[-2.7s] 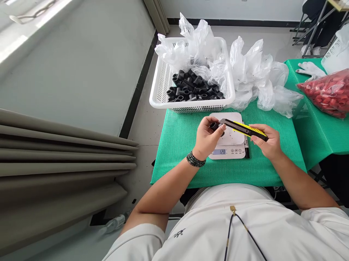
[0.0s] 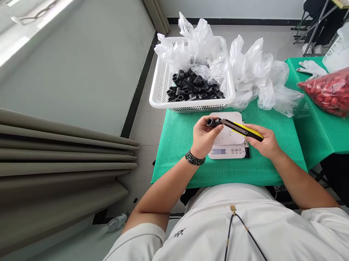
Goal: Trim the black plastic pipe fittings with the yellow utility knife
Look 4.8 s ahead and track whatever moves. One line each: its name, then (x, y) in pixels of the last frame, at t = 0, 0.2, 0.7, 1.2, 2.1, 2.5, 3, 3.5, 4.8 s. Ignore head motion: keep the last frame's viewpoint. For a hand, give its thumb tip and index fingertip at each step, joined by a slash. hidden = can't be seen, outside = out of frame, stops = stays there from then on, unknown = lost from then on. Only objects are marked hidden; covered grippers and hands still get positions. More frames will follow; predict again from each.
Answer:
left hand: (225, 125)/(217, 120) (224, 125)/(218, 120) (222, 123)/(217, 115) (220, 121)/(218, 115) (227, 126)/(224, 119) (226, 125)/(223, 119) (219, 121)/(221, 117) stops

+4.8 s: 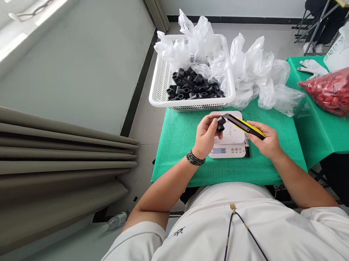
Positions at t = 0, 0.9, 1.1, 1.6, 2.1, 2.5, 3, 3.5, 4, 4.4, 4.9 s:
left hand: (218, 118)/(220, 118) (218, 119)/(221, 118) (218, 120)/(221, 118) (219, 120)/(221, 118) (220, 121)/(222, 118) (221, 121)/(222, 118) (221, 121)/(222, 118) (222, 122)/(223, 119) stops

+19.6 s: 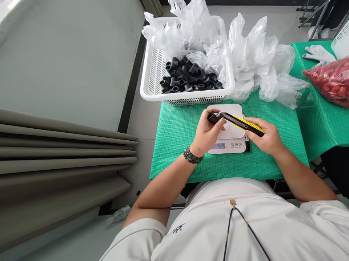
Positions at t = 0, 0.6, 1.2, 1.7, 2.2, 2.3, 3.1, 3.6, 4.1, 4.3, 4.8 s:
left hand: (226, 118)/(220, 113) (227, 119)/(220, 113) (228, 119)/(221, 114) (228, 120)/(221, 114) (227, 120)/(220, 114) (228, 120)/(221, 114) (221, 115)/(218, 110) (220, 114)/(216, 109) stops

